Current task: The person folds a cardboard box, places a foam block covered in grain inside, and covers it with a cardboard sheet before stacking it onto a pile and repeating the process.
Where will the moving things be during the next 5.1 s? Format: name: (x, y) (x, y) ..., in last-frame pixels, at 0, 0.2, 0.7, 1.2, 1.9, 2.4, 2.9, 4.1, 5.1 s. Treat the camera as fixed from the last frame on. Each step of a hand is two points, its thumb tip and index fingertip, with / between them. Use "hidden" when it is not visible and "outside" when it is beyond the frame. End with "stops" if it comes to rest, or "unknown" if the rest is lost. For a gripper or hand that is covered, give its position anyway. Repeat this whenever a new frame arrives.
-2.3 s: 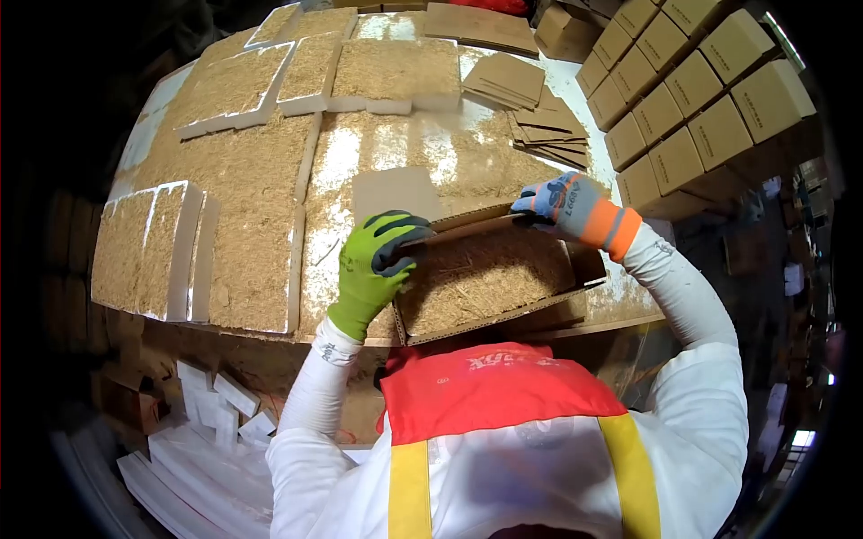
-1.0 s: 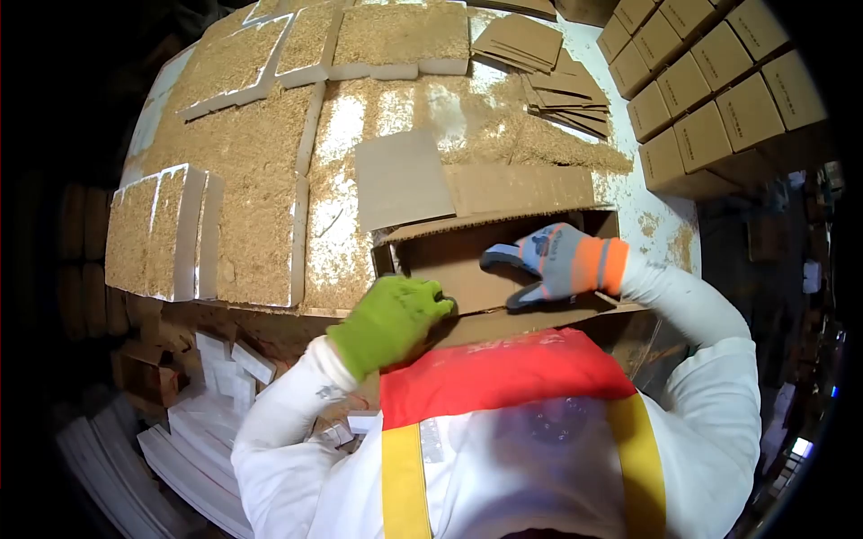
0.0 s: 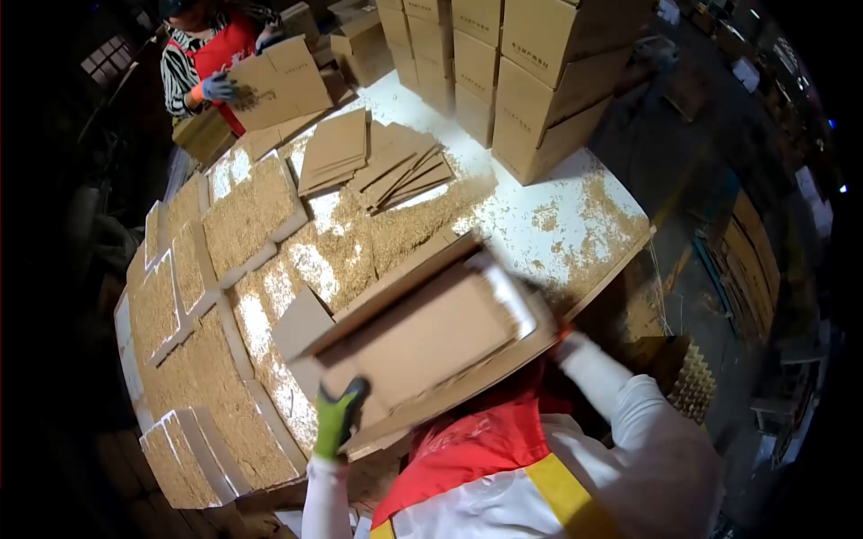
brown cardboard box: (421, 344) (541, 219) (546, 197) stops
brown cardboard sheet: (421, 340) (549, 220) (571, 199) hidden hidden hidden hidden hidden hidden
brown cardboard box: (410, 311) (410, 311) (410, 311) (356, 375) (292, 377) (298, 404) (291, 409) (330, 417) (322, 425)
left hand: (361, 378)/(346, 368) (483, 248)/(457, 232) (405, 318)/(379, 305) (346, 459)/(299, 443) (301, 407)/(270, 393) (269, 448)/(257, 436) (278, 439)/(255, 419) (289, 443)/(287, 444) (276, 440)/(265, 432)
right hand: (520, 280)/(505, 269) (612, 207)/(607, 201) (591, 261)/(587, 255) (456, 359)/(476, 325) (275, 322)/(279, 288) (262, 358)/(232, 332) (300, 400)/(268, 370) (279, 324)/(263, 303) (218, 398)/(219, 369)

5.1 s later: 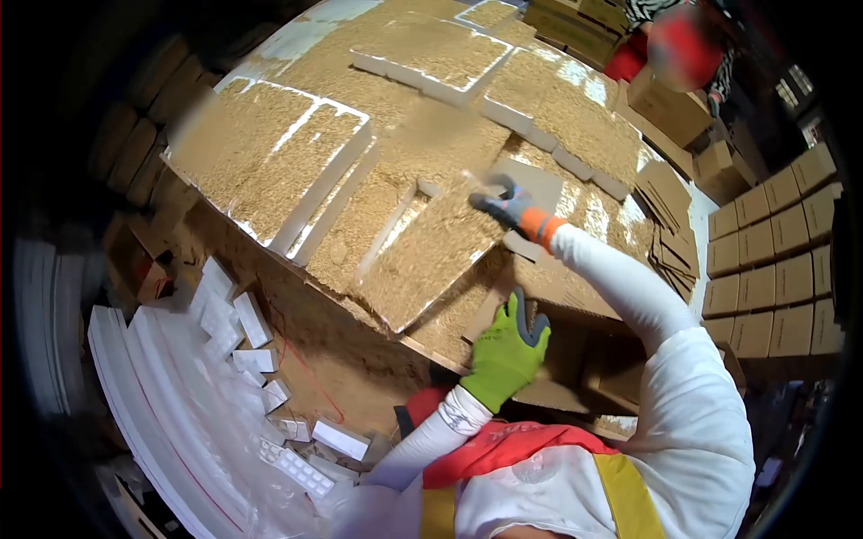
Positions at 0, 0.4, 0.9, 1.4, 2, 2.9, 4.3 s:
brown cardboard box: (573, 357) (593, 368) (584, 402) (585, 352) (551, 354) stops
grey cardboard sheet: (533, 195) (533, 195) (533, 195) (533, 195) (533, 195) (533, 195) (624, 316)
grain-covered foam block: (429, 253) (621, 272) (601, 359) (596, 356) (596, 356) hidden hidden
grain-covered foam block: (310, 172) (310, 172) (310, 172) (310, 172) (305, 176) (598, 394) (577, 358)
left hand: (542, 325)/(515, 296) (530, 328)/(520, 310) (521, 328)/(517, 303) (480, 308)/(470, 274) (250, 218)/(250, 216) (537, 388)/(539, 333) (535, 328)/(553, 293)
right hand: (476, 196)/(490, 177) (726, 284)/(715, 263) (681, 377)/(686, 365) (655, 365)/(672, 353) (349, 121)/(376, 101) (670, 423)/(684, 409) (697, 359)/(701, 342)

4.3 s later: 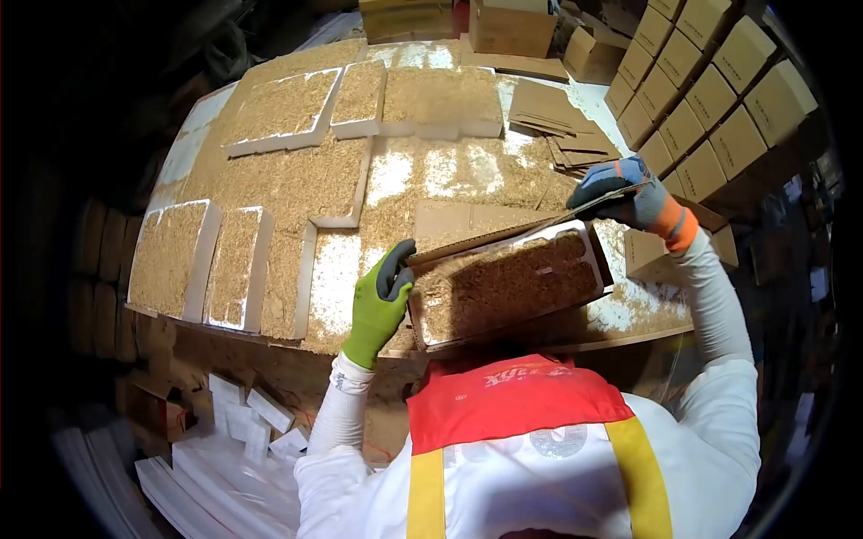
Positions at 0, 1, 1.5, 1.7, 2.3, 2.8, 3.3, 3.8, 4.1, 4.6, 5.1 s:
brown cardboard box: (510, 290) (510, 290) (510, 290) (510, 290) (510, 290) (498, 295) (543, 258) (720, 219) (727, 214) (723, 231) (723, 223)
grey cardboard sheet: (519, 229) (536, 244) (520, 305) (510, 303) (507, 296) (514, 272) (582, 255) (756, 225) (753, 220) (735, 230) (744, 224)
brown cardboard box: (472, 222) (472, 222) (472, 222) (472, 222) (472, 222) (472, 222) (472, 222) (472, 222) (472, 222) (472, 222) (536, 249)
left hand: (410, 281)/(408, 245) (461, 278)/(486, 257) (505, 354)/(509, 339) (510, 355)/(511, 347) (458, 310)/(458, 280) (439, 328)/(420, 300) (457, 290)/(453, 278) (697, 221)/(690, 214) (701, 216)/(694, 209) (678, 211)/(672, 222) (434, 319)/(395, 309)
right hand: (589, 221)/(580, 203) (578, 245)/(578, 199) (556, 325)/(544, 301) (559, 317)/(550, 298) (529, 315)/(492, 269) (575, 260)/(561, 226) (642, 233)/(629, 227) (757, 244)/(752, 238) (747, 256)/(744, 250) (717, 295)/(718, 283) (568, 311)/(587, 292)

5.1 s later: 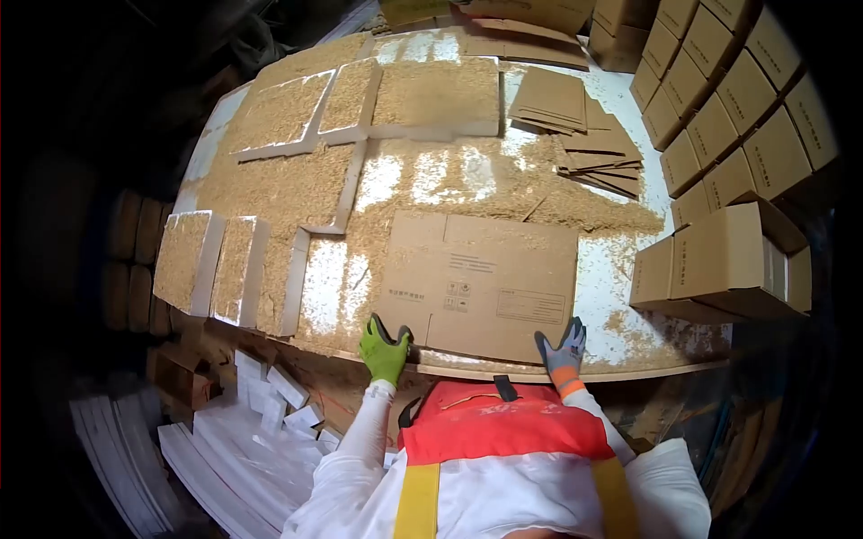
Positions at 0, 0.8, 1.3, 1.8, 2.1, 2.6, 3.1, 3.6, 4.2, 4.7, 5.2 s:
grain-covered foam block: (236, 269) (236, 269) (236, 269) (236, 269) (236, 269) (236, 269) (236, 269) (250, 281) (253, 277) (334, 310) (338, 316)
brown cardboard box: (479, 287) (413, 243) (403, 271) (400, 275) (401, 285) (388, 254) (363, 310) (339, 320) (367, 324) (368, 358) (368, 358)
left hand: (402, 332)/(366, 319) (373, 268)/(353, 220) (305, 310)/(297, 288) (329, 306)/(329, 277) (325, 294)/(269, 277) (316, 356)/(274, 307) (304, 328)/(286, 312) (294, 325)/(277, 309) (307, 336)/(298, 319) (281, 335)/(282, 313) (302, 338)/(289, 312)
right hand: (548, 338)/(575, 320) (429, 205)/(462, 176) (372, 237)/(361, 202) (414, 286)/(420, 255) (426, 239)/(416, 185) (480, 295)/(485, 261) (303, 200)/(299, 182) (274, 244)/(288, 243) (306, 216)/(334, 187) (426, 267)/(461, 234) (425, 280)/(454, 260)

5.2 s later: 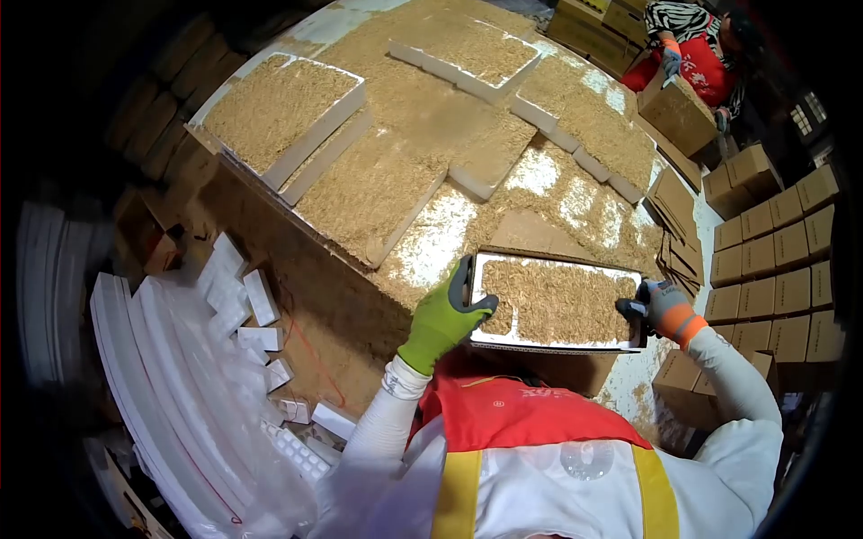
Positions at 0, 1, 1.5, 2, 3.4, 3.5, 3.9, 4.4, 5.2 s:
grain-covered foam block: (394, 209) (401, 179) (597, 275) (617, 313) (592, 310) (592, 310) (592, 310) (592, 310) hidden
brown cardboard box: (553, 310) (569, 282) (645, 319) stops
brown cardboard sheet: (673, 202) (673, 202) (673, 202) (673, 202) (600, 248) (602, 286) (574, 248) (568, 250) (540, 314)
left hand: (495, 304)/(466, 261) (325, 226)/(316, 207) (508, 269)/(482, 211) (520, 303)/(519, 254) (614, 284)/(573, 158) (613, 297)/(593, 180) (520, 253)/(529, 230) (534, 246)/(535, 231) (499, 338)/(517, 322)
right hand: (622, 306)/(639, 301) (597, 303)/(608, 290) (670, 310)/(674, 294) (652, 326)/(662, 311) (755, 266)/(744, 250) (740, 277)/(727, 264) (657, 286)/(662, 271) (638, 270)/(650, 253) (597, 349)/(598, 333)

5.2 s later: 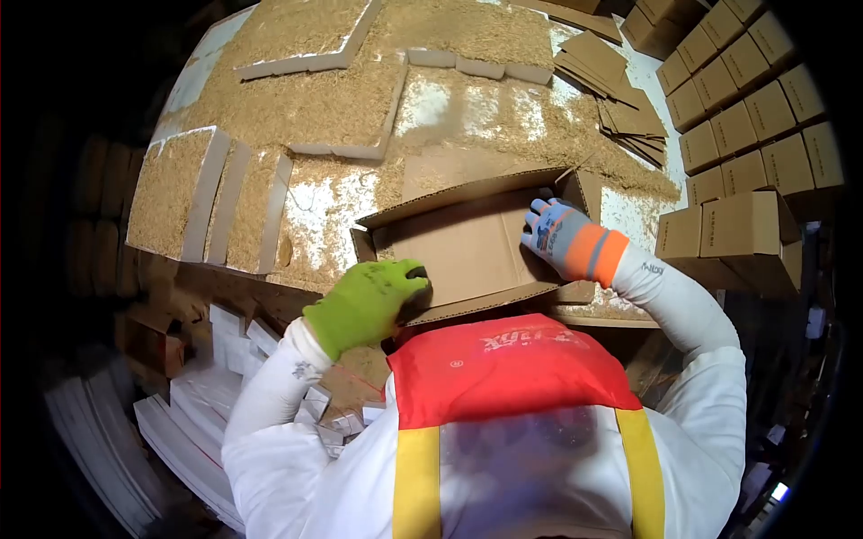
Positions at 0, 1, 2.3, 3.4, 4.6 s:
brown cardboard box: (469, 249) (609, 227) (818, 247) (814, 253) (814, 253)
brown cardboard sheet: (461, 253) (555, 207) hidden hidden hidden
brown cardboard box: (479, 172) (479, 172) (479, 172) (577, 233) (564, 211)
left hand: (402, 308)/(414, 283) (460, 213)/(462, 207) (775, 216)/(768, 209) (579, 220)/(578, 151) (524, 223)/(535, 192)
right hand: (546, 263)/(540, 244) (664, 223)/(662, 206) (793, 278)/(793, 278) (592, 249)/(608, 240) (529, 162)/(538, 115)

